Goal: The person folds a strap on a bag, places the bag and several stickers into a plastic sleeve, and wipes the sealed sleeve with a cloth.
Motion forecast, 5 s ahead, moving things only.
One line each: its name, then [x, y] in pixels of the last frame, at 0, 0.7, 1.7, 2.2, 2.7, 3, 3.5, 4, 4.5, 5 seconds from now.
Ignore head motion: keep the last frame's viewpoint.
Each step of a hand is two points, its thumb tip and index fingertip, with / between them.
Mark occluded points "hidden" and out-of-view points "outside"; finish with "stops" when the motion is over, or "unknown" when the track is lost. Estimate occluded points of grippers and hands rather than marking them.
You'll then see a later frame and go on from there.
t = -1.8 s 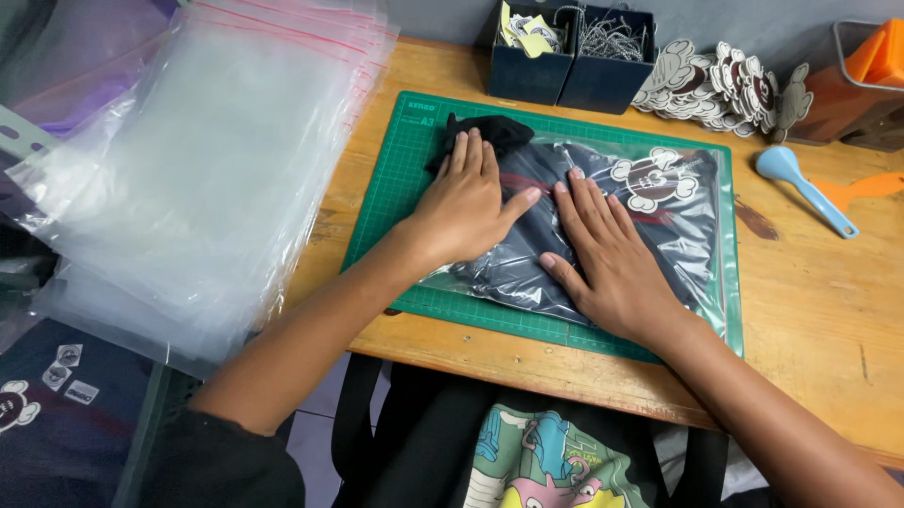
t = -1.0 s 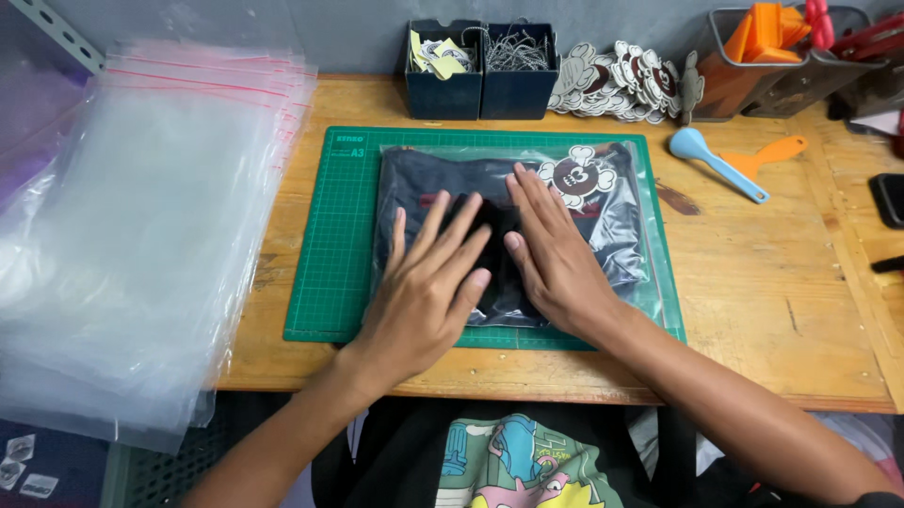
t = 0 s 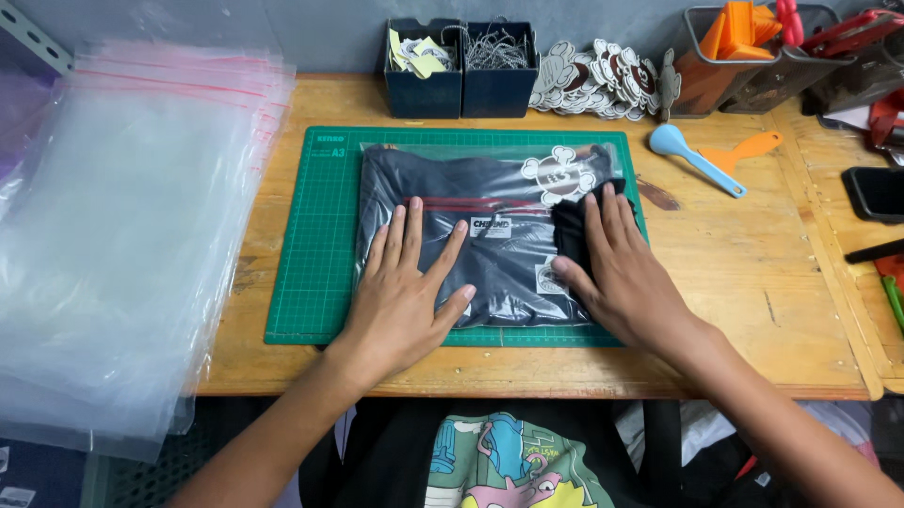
clear plastic sleeve with navy bag: [494, 233] [494, 233] [447, 213] [467, 70] [463, 220] [451, 231] [445, 225] stops
black cloth: [586, 233] [570, 219] [435, 220] [601, 138] [715, 118] [585, 193] [585, 192] [593, 215] [613, 252] [637, 172]
left hand: [470, 292]/[463, 225] [464, 287]/[455, 221] [311, 252]/[255, 167] [442, 240]/[496, 142] [537, 286]/[518, 217] [539, 235]/[537, 174] [543, 252]/[546, 185] [548, 251]/[544, 185] [559, 246]/[562, 187] [568, 238]/[564, 184]
right hand: [550, 260]/[586, 199] [527, 242]/[565, 187] [412, 231]/[402, 195] [611, 80]/[576, 100] [769, 95]/[729, 50] [541, 255]/[558, 211] [530, 229]/[557, 187] [554, 267]/[566, 217] [586, 293]/[588, 248] [658, 193]/[641, 161]

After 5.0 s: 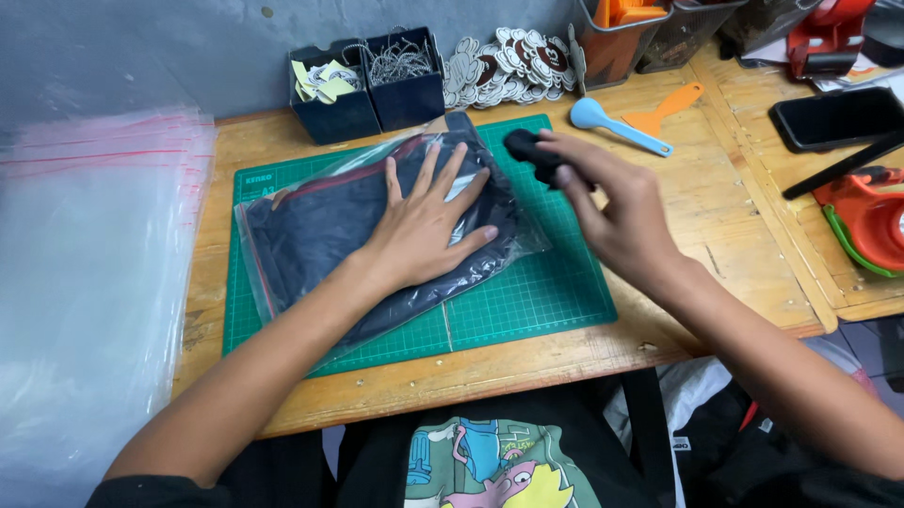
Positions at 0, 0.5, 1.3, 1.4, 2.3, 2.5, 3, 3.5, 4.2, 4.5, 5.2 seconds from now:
black cloth: [537, 155] [569, 248] [520, 202] [531, 201] [542, 195] [506, 236] [501, 261] [489, 262] [482, 237] [490, 253] [465, 269]
left hand: [496, 231]/[487, 178] [485, 230]/[484, 177] [469, 220]/[487, 177] [474, 225]/[485, 177] [491, 257]/[482, 177] [483, 256]/[482, 176] [478, 256]/[482, 178] [467, 258]/[483, 177] [474, 261]/[482, 177] [466, 240]/[481, 173] [414, 218]/[435, 180]
right hand: [562, 171]/[537, 144] [598, 255]/[575, 241] [547, 209]/[525, 210] [553, 204]/[536, 194] [562, 196]/[561, 183] [512, 218]/[509, 202] [503, 260]/[516, 262] [490, 262]/[500, 265] [485, 242]/[486, 229] [498, 263]/[503, 255] [426, 326]/[402, 267]

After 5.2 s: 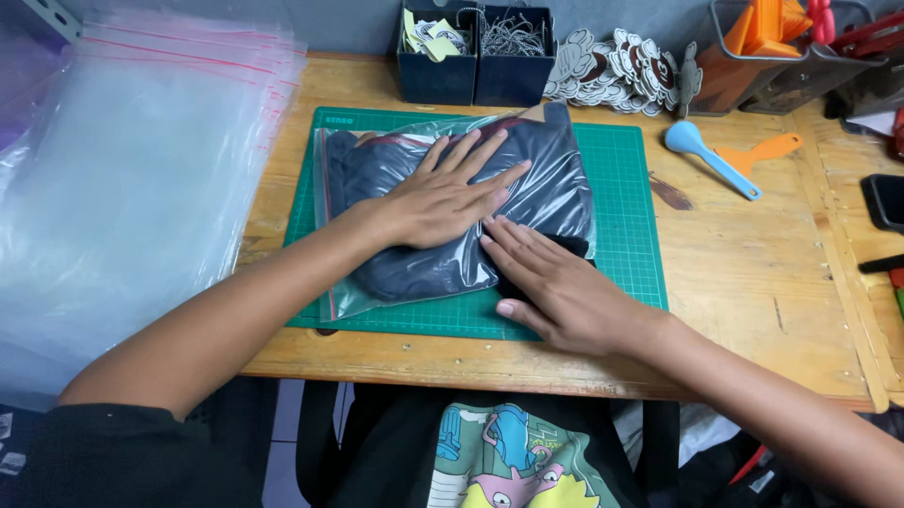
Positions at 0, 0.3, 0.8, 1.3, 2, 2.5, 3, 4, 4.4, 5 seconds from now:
clear plastic sleeve with navy bag: [455, 206] [452, 206] [477, 205] stops
black cloth: [548, 261] [540, 220] [485, 203] [453, 264] [352, 284] [371, 202] [489, 169] [603, 219] [589, 246] [537, 278]
left hand: [505, 197]/[529, 165] [506, 188]/[533, 156] [544, 288]/[518, 210] [511, 347]/[453, 253] [412, 337]/[342, 263] [425, 239]/[379, 177] [542, 220]/[504, 157] [531, 259]/[532, 160] [527, 257]/[533, 160] [512, 217]/[533, 159]
right hand: [496, 307]/[482, 244] [542, 203]/[517, 178] [522, 216]/[526, 162] [526, 236]/[533, 176] [537, 247]/[545, 180] [536, 247]/[548, 180] [534, 243]/[547, 182] [601, 242]/[578, 201] [553, 287]/[527, 251] [529, 322]/[498, 272]

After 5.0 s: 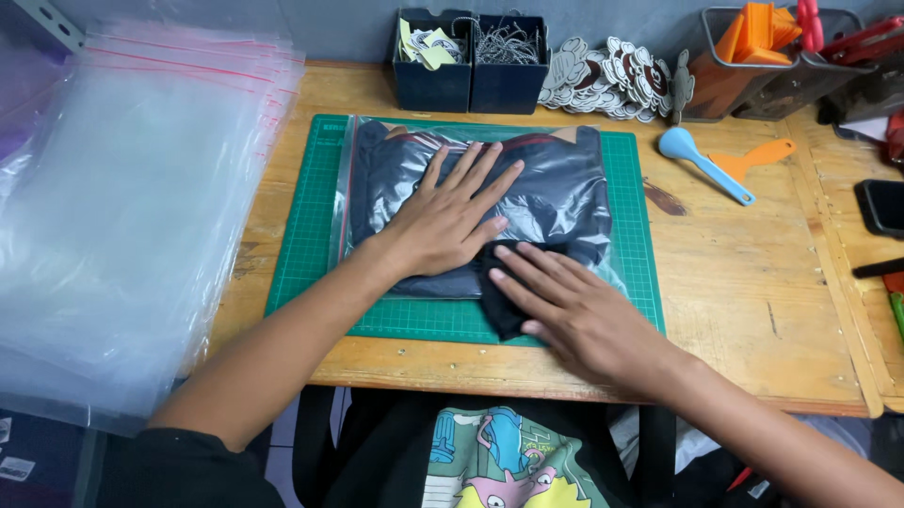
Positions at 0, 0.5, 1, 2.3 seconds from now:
clear plastic sleeve with navy bag: [476, 212] [476, 212] [476, 212] [459, 113]
black cloth: [525, 282] [647, 232] [486, 197] [755, 205]
left hand: [505, 221]/[525, 164] [506, 230]/[520, 164] [477, 177]/[495, 149] [405, 141]/[429, 91]
right hand: [520, 325]/[490, 276] [664, 233]/[641, 202] [513, 188]/[492, 155] [569, 135]/[547, 198]

